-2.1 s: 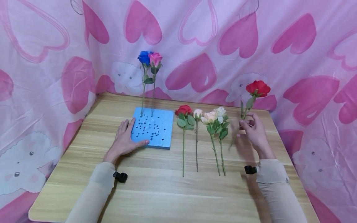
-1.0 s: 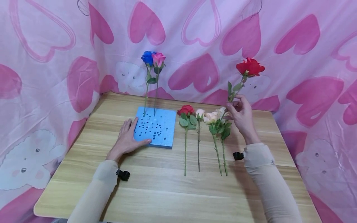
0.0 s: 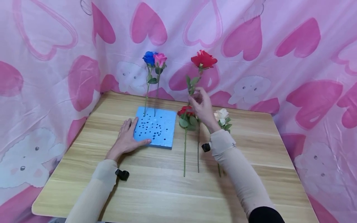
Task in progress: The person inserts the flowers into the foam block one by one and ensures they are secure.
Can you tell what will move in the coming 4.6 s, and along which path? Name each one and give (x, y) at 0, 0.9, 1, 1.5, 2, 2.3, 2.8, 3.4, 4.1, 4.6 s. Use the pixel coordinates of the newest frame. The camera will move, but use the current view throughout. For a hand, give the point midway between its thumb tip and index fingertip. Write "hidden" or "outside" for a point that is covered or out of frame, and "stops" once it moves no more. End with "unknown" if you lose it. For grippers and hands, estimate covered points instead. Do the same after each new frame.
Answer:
large red rose: (197, 79) (175, 81) (174, 81) (170, 82) stops
right hand: (190, 94) (169, 94) (168, 95) (165, 94) (163, 97) (164, 98) (167, 97) (185, 96) (217, 100) (240, 106)

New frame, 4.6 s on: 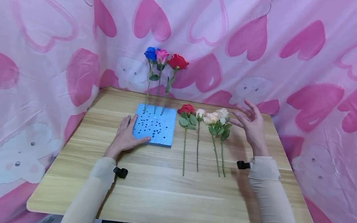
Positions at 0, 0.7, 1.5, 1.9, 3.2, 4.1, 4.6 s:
white rose: (222, 134) (222, 134) (222, 134) (223, 134) (227, 133) (235, 126) (233, 109)
right hand: (243, 107) (243, 120) (228, 140) (226, 144) (227, 145) (232, 136) (226, 117)

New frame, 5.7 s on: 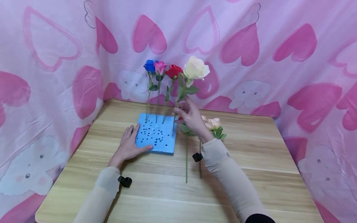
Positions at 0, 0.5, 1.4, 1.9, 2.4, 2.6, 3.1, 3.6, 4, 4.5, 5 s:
white rose: (184, 93) (167, 94) (147, 95) (145, 93) (141, 92) (140, 92) (146, 92) stops
right hand: (176, 105) (158, 103) (141, 104) (139, 107) (137, 107) (136, 106) (138, 107) (143, 108) (154, 106) (187, 102) (219, 113)

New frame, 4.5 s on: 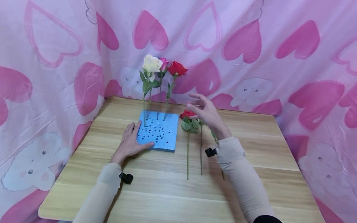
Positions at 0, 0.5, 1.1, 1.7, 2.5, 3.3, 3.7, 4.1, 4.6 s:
large peach rose: (216, 141) (216, 141) (216, 141) (219, 141) (219, 127) (202, 107) (186, 101) (171, 96) (160, 95)
right hand: (188, 100) (220, 111) (223, 125) (219, 143) (220, 128) (201, 111) (185, 103) (171, 101) (159, 101)

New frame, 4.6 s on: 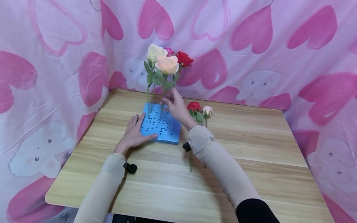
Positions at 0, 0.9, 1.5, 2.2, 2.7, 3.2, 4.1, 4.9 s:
small pale pink rose: (206, 130) (206, 130) (206, 130) (206, 130) (206, 130) (206, 130) (207, 130) (213, 120)
right hand: (163, 93) (160, 97) (163, 100) (187, 99) (209, 99) (212, 121) (207, 134) (213, 123)

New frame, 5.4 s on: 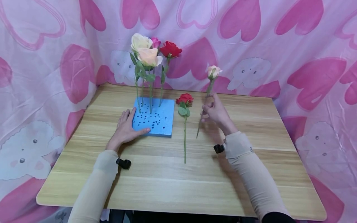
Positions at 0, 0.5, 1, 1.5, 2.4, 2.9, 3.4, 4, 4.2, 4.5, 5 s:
small pale pink rose: (208, 95) (204, 79) (189, 75) (169, 74) (163, 74) (162, 76) stops
right hand: (204, 101) (199, 89) (185, 85) (168, 80) (160, 80) (159, 84) (160, 89) (161, 90) (163, 89) (169, 88) (183, 86)

